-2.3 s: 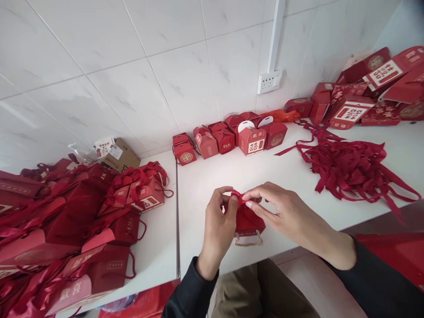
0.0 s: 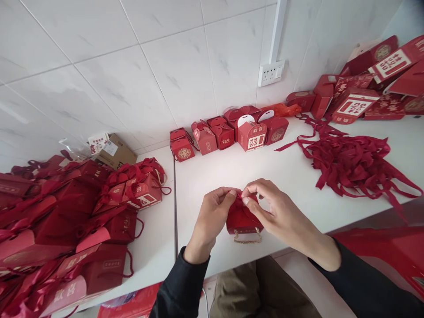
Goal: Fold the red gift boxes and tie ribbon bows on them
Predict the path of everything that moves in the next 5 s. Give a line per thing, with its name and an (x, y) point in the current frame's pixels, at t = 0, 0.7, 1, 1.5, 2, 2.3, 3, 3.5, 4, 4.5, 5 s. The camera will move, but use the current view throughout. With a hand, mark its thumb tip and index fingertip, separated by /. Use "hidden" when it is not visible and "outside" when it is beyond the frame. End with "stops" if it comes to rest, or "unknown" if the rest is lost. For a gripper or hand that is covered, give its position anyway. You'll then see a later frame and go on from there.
red satin ribbon: (240, 197) (239, 199) (244, 206) (246, 205) (244, 208) (246, 206) (245, 210) (246, 213) (250, 213) (249, 215) (247, 213)
left hand: (240, 190)/(244, 193) (232, 204)/(240, 197) (233, 204)/(239, 197) (233, 211)/(236, 212) (233, 232)/(238, 234) (221, 227)/(222, 218) (231, 191)/(238, 186) (248, 193)/(248, 189) (236, 189)/(235, 192) (234, 180)/(233, 188) (237, 196)/(237, 204)
right hand: (248, 197)/(246, 201) (245, 199)/(241, 194) (243, 199)/(238, 202) (251, 191)/(251, 195) (252, 186)/(251, 192) (254, 186)/(251, 183) (254, 213)/(257, 210) (258, 218)/(259, 222) (270, 219)/(269, 227) (268, 219)/(274, 230) (262, 224)/(254, 227)

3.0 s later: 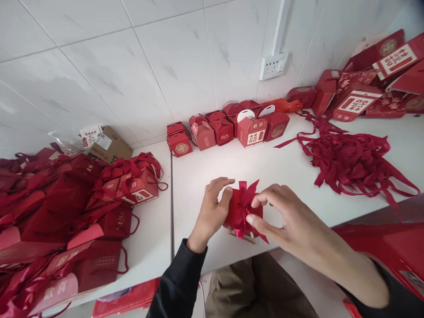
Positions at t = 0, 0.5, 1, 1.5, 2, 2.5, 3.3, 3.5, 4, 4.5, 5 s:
red gift box with rope handles: (243, 213) (244, 214) (244, 215) (245, 217) (245, 217) (247, 217) (259, 219) stops
red satin ribbon: (243, 208) (244, 210) (248, 210) (247, 212) (245, 210) (249, 211) (259, 212) stops
left hand: (229, 188)/(236, 183) (247, 190)/(246, 186) (234, 185)/(233, 189) (232, 176)/(231, 185) (235, 193)/(235, 201) (239, 192)/(241, 197) (232, 191)/(231, 197) (254, 205)/(239, 189) (252, 203)/(239, 186) (247, 199)/(240, 188) (248, 199)/(241, 188)
right hand: (253, 211)/(256, 208) (256, 216)/(257, 220) (268, 217)/(267, 225) (267, 217)/(272, 228) (260, 222)/(252, 224) (270, 218)/(261, 200) (290, 209)/(283, 204) (283, 204)/(279, 202) (293, 197)/(295, 192) (274, 220)/(272, 215) (283, 217)/(280, 218)

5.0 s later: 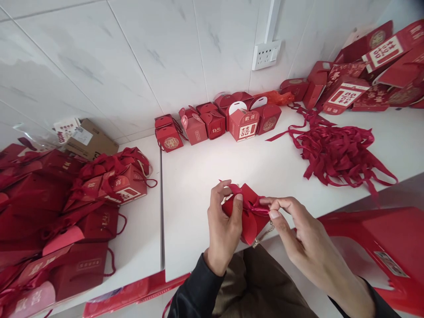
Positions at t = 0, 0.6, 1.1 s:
left hand: (238, 194)/(232, 184) (231, 200)/(224, 191) (221, 205)/(218, 196)

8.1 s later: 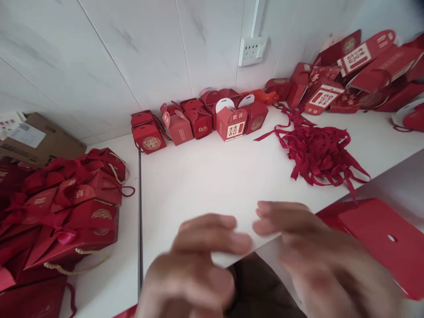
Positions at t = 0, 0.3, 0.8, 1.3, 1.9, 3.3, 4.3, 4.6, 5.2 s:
red gift box with white label and rounded flaps: (231, 122) (231, 122) (229, 121) (205, 193) (202, 208) (202, 214) (203, 216) (203, 217) (195, 214)
red satin ribbon: hidden hidden hidden hidden (241, 214) (243, 216) (242, 221) (239, 220) (207, 201)

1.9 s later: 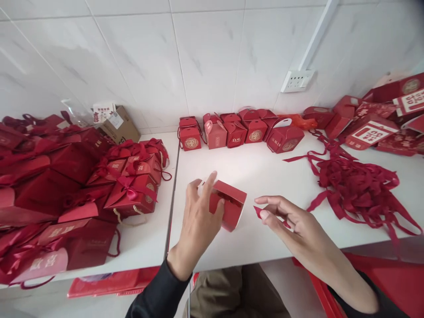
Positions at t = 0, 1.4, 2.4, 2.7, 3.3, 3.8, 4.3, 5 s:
red satin ribbon: (266, 215) (266, 216) (264, 219) (261, 217) (234, 196) (228, 199) stops
left hand: (218, 198)/(217, 175) (240, 201)/(248, 202) (239, 197)/(245, 201) (241, 198)/(245, 204) (211, 181)/(211, 183) (275, 249)/(301, 225) (301, 269)/(336, 248) (281, 259)/(305, 250)
right hand: (263, 210)/(255, 205) (249, 197)/(260, 219) (251, 197)/(250, 205) (249, 196)/(248, 202) (261, 189)/(258, 186) (272, 188)/(269, 180) stops

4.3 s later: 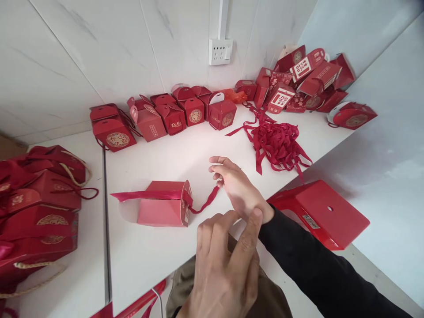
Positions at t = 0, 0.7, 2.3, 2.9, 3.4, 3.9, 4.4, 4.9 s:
red gift box with white label and rounded flaps: (163, 204) (163, 204) (158, 227) (164, 213) (164, 213) (164, 213) (164, 213) (181, 225)
red satin ribbon: (178, 196) (173, 196) (153, 202) (168, 201) (174, 197) (167, 201) (159, 201) (169, 172)
left hand: (241, 239)/(259, 209) (221, 241)/(237, 224) (124, 220)/(133, 214) (83, 236)/(88, 244) (106, 230)/(126, 224) (6, 268)/(31, 252) (84, 211)/(107, 207) (169, 194)/(175, 202)
right hand: (213, 169)/(209, 162) (210, 167)/(206, 162) (151, 200)/(141, 207) (283, 188)/(279, 187) unknown

